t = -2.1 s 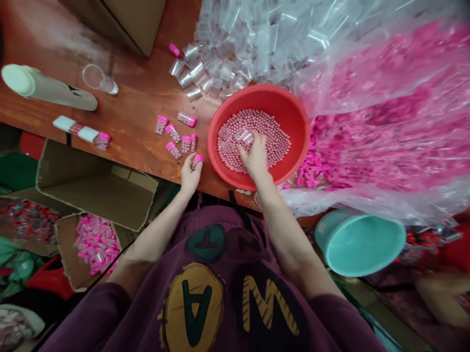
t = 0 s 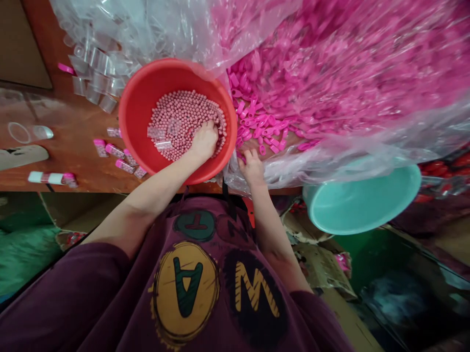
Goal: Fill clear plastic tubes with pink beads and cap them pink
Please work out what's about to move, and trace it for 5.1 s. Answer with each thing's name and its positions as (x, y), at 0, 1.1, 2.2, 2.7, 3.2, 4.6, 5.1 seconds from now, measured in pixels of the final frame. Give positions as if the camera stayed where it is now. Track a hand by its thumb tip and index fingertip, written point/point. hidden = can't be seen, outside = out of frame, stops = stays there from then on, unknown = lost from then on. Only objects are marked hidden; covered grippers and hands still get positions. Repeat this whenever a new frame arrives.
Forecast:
clear plastic tube: (214, 128) (166, 160) (163, 170) (166, 172) (168, 170) (159, 161) (151, 168)
pink plastic cap: hidden (178, 142) (170, 157) (173, 158) (176, 159) (161, 149) (157, 156)
left hand: (213, 137)/(216, 135) (178, 150)/(180, 150) (171, 159)/(174, 162) (172, 160)/(176, 163) (175, 156)/(176, 162) (163, 155)/(172, 147) (153, 161)/(172, 154)
right hand: (240, 158)/(240, 154) (179, 151)/(175, 131) (168, 157)/(175, 148) (174, 159)/(180, 150) (173, 164)/(182, 149) (162, 156)/(162, 144) (167, 166)/(161, 140)

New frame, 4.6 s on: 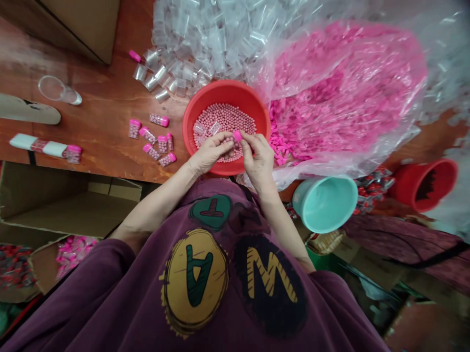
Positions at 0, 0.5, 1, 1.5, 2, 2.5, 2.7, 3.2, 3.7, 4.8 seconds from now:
clear plastic tube: (233, 145) (236, 146) (237, 151) (236, 155) (206, 150) (187, 147) (180, 145) stops
pink plastic cap: (237, 136) (241, 138) (241, 143) (239, 146) (207, 144) (188, 141) (180, 139) stops
clear plastic tube: (214, 128) (214, 128) (214, 128) (214, 128) (214, 128) (219, 131) (225, 143) (221, 114) (241, 144) (244, 149)
pink plastic cap: hidden hidden hidden hidden hidden hidden hidden hidden (280, 149) (249, 139)
left hand: (240, 140)/(237, 139) (246, 140)/(242, 142) (250, 147)/(245, 149) (242, 149)/(243, 148) (208, 145)/(208, 148) unknown
right hand: (243, 140)/(235, 133) (250, 146)/(246, 129) (231, 158)/(240, 133) (228, 159)/(237, 136) (206, 160)/(212, 134) (216, 135)/(215, 126) (221, 141)/(223, 135) (274, 154)/(269, 152) (274, 155)/(271, 150) (255, 139)/(247, 136)

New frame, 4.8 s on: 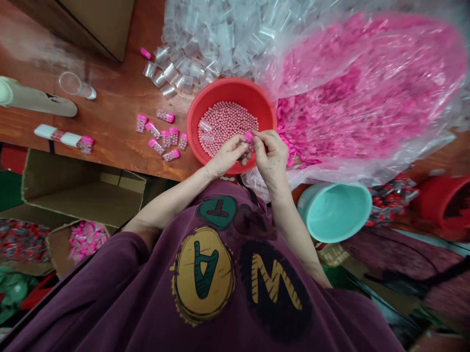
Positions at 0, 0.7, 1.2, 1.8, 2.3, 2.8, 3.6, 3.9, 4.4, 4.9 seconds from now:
clear plastic tube: (244, 147) (252, 150) (250, 152) (204, 140) (182, 130) stops
pink plastic cap: (248, 137) (260, 144) (254, 145) (208, 137) (183, 123) stops
clear plastic tube: (206, 127) (206, 127) (206, 127) (206, 127) (216, 132) (223, 114) (250, 139) (252, 141) (234, 148) (242, 142)
pink plastic cap: hidden hidden hidden hidden hidden hidden (282, 155) (276, 146) (258, 154) (271, 146)
left hand: (256, 138)/(249, 145) (263, 149)/(257, 148) (255, 145)/(252, 153) (205, 135)/(208, 137) (204, 135)/(210, 126) (226, 121)/(230, 125) (251, 142)/(254, 137) (249, 141)/(256, 139) (236, 149)/(235, 151) (244, 143)/(247, 138)
right hand: (255, 137)/(248, 134) (261, 150)/(263, 139) (241, 153)/(249, 144) (213, 153)/(226, 131) (214, 139)/(213, 129) (271, 157)/(268, 154) (276, 155)/(277, 157) (276, 147)/(275, 145) (255, 160)/(258, 159) (268, 153)/(267, 146)

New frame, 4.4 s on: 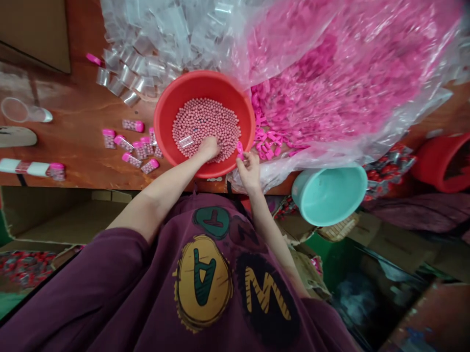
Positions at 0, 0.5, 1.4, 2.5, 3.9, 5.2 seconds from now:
pink plastic cap: (240, 149) (251, 139) (208, 128) (216, 137) (208, 134) (216, 153)
left hand: (219, 146)/(219, 147) (222, 141)/(224, 135) (212, 136)/(213, 138) (223, 152)/(218, 142) (214, 152)/(208, 141) (222, 165)/(221, 161)
right hand: (238, 156)/(242, 154) (247, 148)/(247, 139) (215, 137)/(214, 136) (216, 147)/(216, 143) (210, 146)/(207, 144) (206, 171)/(221, 157)

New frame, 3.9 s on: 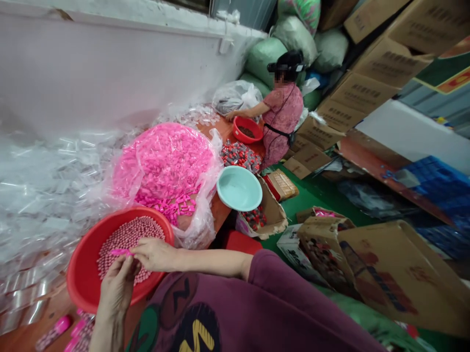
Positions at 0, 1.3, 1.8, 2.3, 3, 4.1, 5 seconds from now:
clear plastic tube: (126, 261) hidden hidden hidden hidden (127, 291) (114, 287)
pink plastic cap: (122, 252) (151, 252) (147, 255) (127, 267) (138, 261) (129, 278) (105, 278)
left hand: (133, 258)/(129, 255) (163, 254)/(162, 252) unknown
right hand: (132, 257)/(131, 257) (158, 274)/(158, 249) (159, 256)/(154, 251) (146, 275)/(138, 259) (150, 269)/(150, 256) (112, 266)/(115, 280) (105, 320)/(90, 278)

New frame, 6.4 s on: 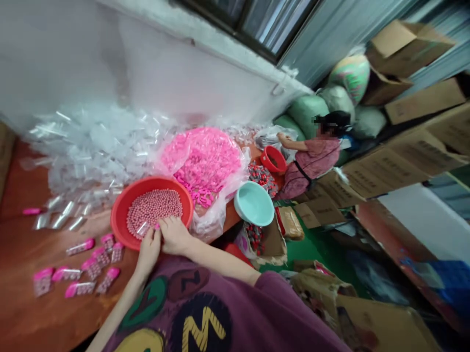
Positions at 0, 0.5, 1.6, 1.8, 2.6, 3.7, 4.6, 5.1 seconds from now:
pink plastic cap: (156, 227) (154, 229) (182, 229) (187, 231) hidden (81, 222) stops
clear plastic tube: (143, 229) (143, 229) (143, 229) (143, 229) (143, 229) (174, 207) (174, 205) (177, 209)
pink plastic cap: hidden hidden hidden hidden hidden hidden (202, 198) (184, 200)
left hand: (163, 227)/(165, 229) (163, 231)/(162, 234) (191, 237)/(193, 244) (197, 241)/(198, 249) unknown
right hand: (161, 240)/(159, 222) (155, 242)/(159, 230) (183, 237)/(184, 227) (185, 239)/(188, 228) (179, 223)/(175, 220) (185, 208)/(181, 210) (202, 190)/(195, 194) (187, 198)/(183, 197)

